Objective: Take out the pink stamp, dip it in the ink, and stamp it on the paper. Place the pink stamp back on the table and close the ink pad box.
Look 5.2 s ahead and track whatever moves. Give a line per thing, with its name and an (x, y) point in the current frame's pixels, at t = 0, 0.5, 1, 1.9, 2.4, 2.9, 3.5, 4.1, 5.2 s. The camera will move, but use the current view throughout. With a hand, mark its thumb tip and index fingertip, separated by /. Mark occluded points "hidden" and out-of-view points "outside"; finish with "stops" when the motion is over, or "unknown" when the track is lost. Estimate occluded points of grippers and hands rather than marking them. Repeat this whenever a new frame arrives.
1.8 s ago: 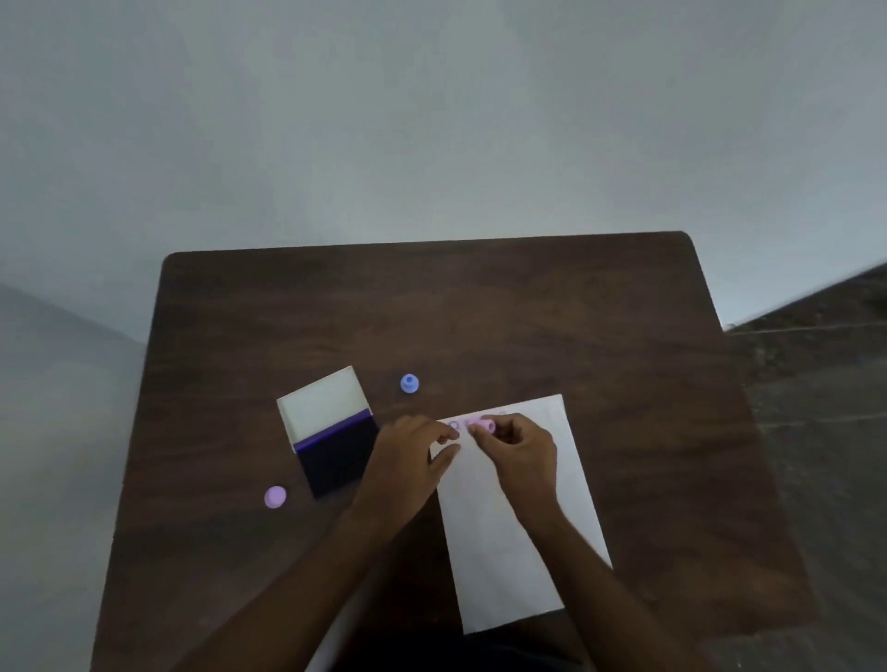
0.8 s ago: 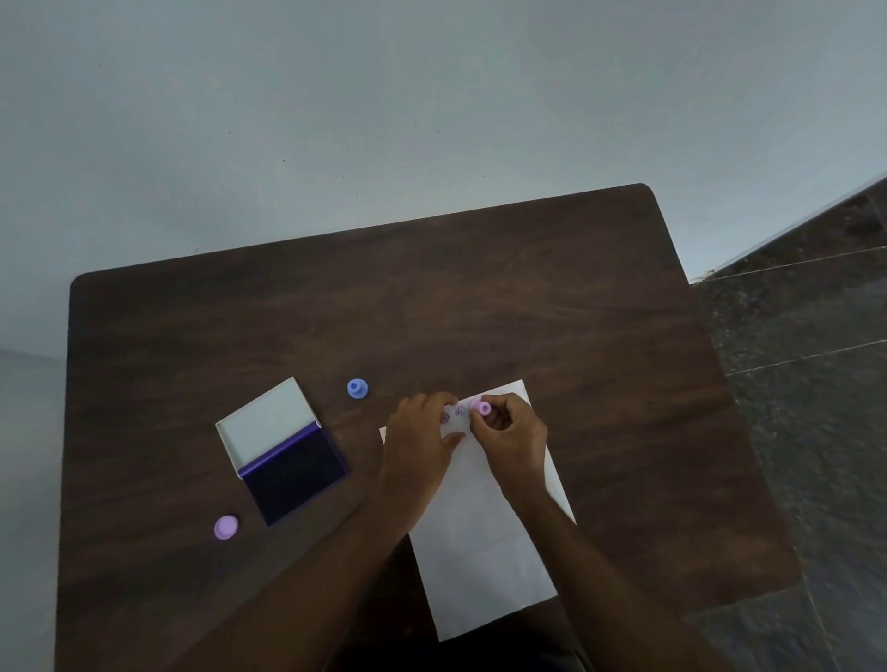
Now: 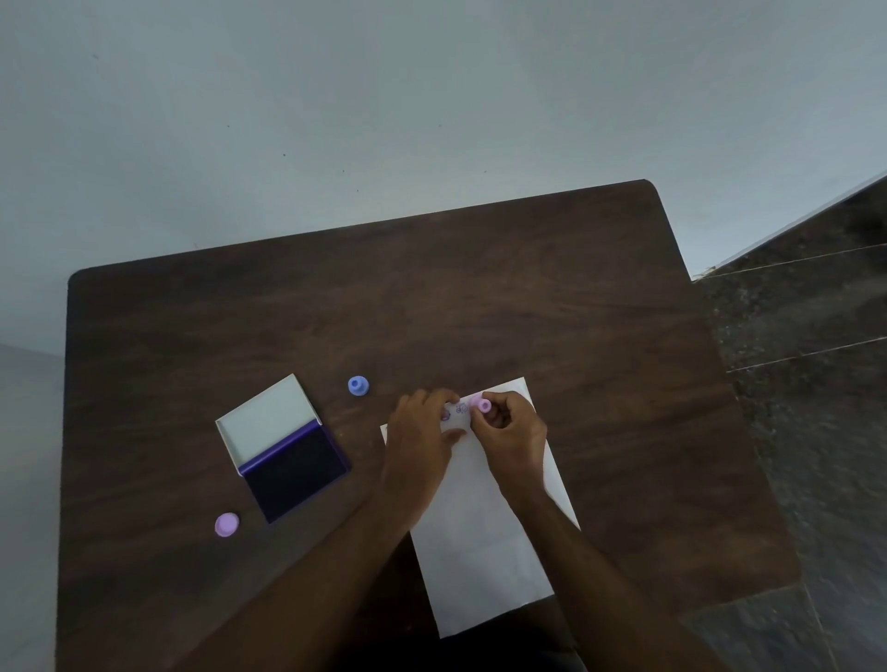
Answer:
small pink stamp: (481, 403) (478, 401) (478, 401) (505, 396) (429, 401) (300, 459) (259, 487) (260, 484) (236, 492)
round pink stamp cap: (226, 524) (226, 524) (226, 524) (226, 524) (226, 524) (226, 524) (226, 524) (201, 521) (232, 497)
left hand: (468, 425)/(453, 398) (468, 427)/(454, 400) (469, 428)/(455, 401) (469, 430)/(460, 404) (404, 436)/(407, 419) (304, 506)/(296, 486) (232, 530)/(196, 512) (207, 519)/(194, 508) (240, 519)/(203, 479)
right hand: (476, 404)/(484, 404) (469, 400)/(477, 400) (469, 399)/(476, 401) (497, 395)/(498, 402) (423, 396)/(428, 403) (302, 452)/(301, 462) (259, 485)/(264, 485) (259, 481)/(261, 482) (228, 488)/(231, 491)

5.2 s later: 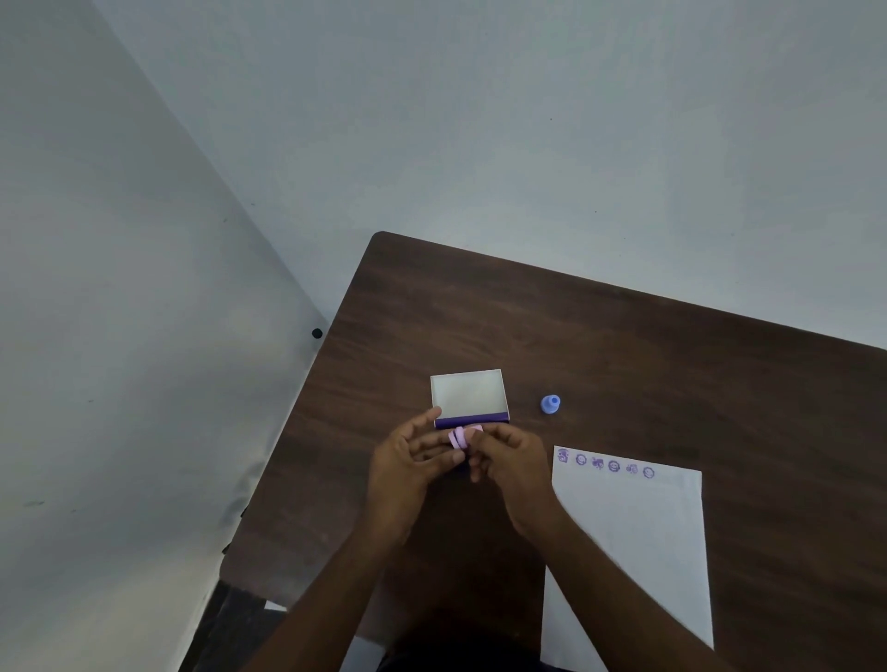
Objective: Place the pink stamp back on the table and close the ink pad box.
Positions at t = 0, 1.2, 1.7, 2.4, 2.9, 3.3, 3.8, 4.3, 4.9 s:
small pink stamp: (468, 435) (478, 432) (484, 434) (574, 416) (566, 417) stops
round pink stamp cap: (455, 438) (468, 433) (476, 435) (568, 421) (561, 421) (560, 422) hidden hidden hidden
ink pad box with white lid: (471, 413) (471, 413) (471, 413) (471, 413) (471, 413) (471, 413) (471, 413) (472, 418) (476, 434)
left hand: (459, 457)/(441, 413) (467, 447)/(460, 421) (478, 440)/(472, 427) (527, 430)/(522, 416) (525, 424)/(520, 410) (520, 428)/(514, 416) (438, 411)/(435, 394) (430, 403)/(424, 384) (416, 415)/(421, 395)
right hand: (467, 428)/(463, 432) (473, 430)/(469, 432) (484, 431)/(476, 434) (569, 409)/(571, 416) (562, 411)/(564, 421) (560, 413)/(565, 419) (526, 402)/(530, 387) (506, 396)/(497, 385) (526, 404)/(524, 391)

